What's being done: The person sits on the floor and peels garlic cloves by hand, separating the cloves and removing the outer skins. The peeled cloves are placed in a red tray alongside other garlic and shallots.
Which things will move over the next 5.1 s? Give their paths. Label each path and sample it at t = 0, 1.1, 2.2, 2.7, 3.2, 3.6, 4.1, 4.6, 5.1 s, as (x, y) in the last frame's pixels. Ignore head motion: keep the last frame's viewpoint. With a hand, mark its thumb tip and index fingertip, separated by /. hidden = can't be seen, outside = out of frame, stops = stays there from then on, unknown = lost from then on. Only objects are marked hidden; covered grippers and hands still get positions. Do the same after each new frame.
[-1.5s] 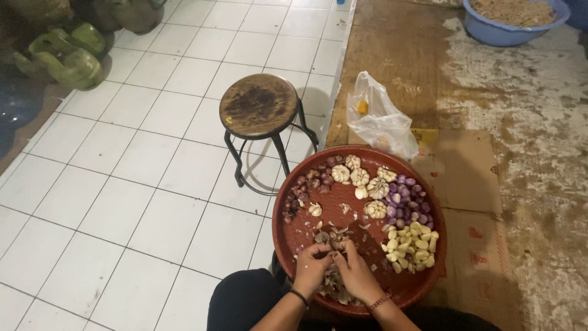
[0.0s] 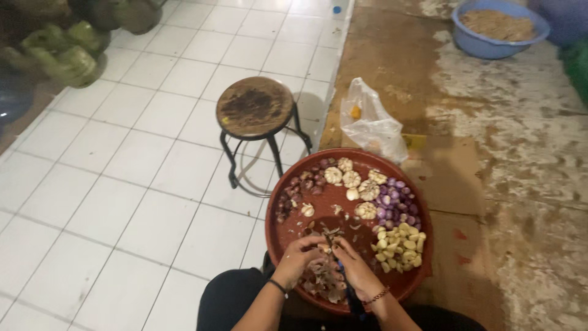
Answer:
small dark-handled knife: (343, 271) (354, 286) (351, 280) (331, 245) (340, 245) (352, 278) (329, 247) (347, 280) (344, 277)
garlic clove: (327, 248) (310, 238) (321, 240) (320, 241) (311, 235) (309, 232) (319, 238) stops
left hand: (320, 251)/(325, 243) (311, 242)/(310, 232) (321, 247)/(321, 238) (320, 247)/(320, 239) (309, 236)/(313, 230) (306, 235)/(309, 227) (317, 238)/(321, 232) (316, 241)/(320, 233) (320, 243)/(321, 235)
right hand: (335, 248)/(328, 246) (331, 262)/(327, 258) (333, 257)/(328, 242) (333, 252)/(331, 238) (340, 252)/(336, 239) (335, 249)/(333, 238) (329, 254)/(325, 237) (334, 251)/(325, 238) (332, 255)/(327, 234)

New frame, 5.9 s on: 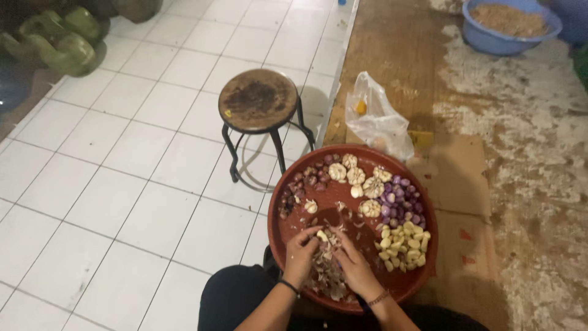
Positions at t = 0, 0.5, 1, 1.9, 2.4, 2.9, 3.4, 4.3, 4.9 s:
small dark-handled knife: (347, 274) (344, 275) (340, 276) (332, 255) (336, 265) hidden hidden (342, 254) (344, 246)
garlic clove: (322, 235) (319, 233) (317, 236) (319, 235) (317, 240) (378, 259) hidden hidden hidden
small unpeeled garlic piece: (311, 206) (311, 206) (311, 206) (311, 206) (311, 206) (311, 206) (311, 206) (323, 239) (327, 237)
left hand: (317, 239)/(322, 229) (320, 238)/(321, 227) (318, 237)/(319, 231) (317, 234)/(319, 230) (315, 239)/(317, 235) (375, 257)/(383, 252) (392, 222)/(392, 218) (324, 242)/(326, 235) (333, 241)/(330, 238)
right hand: (335, 248)/(331, 231) (333, 250)/(325, 234) (333, 246)/(325, 234) (330, 251)/(325, 231) (334, 246)/(328, 237) (323, 265)/(320, 249) (323, 267)/(318, 252) (324, 247)/(330, 228) (337, 250)/(334, 234)

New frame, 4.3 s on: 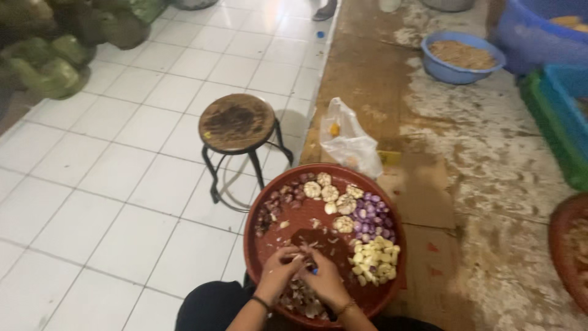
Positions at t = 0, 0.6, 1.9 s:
small unpeeled garlic piece: (300, 258) (304, 256) (314, 255)
left hand: (299, 261)/(301, 254) (308, 259)/(305, 257) (310, 257)/(314, 255)
right hand: (297, 266)/(303, 246) (311, 269)/(308, 252) (317, 257)/(319, 250)

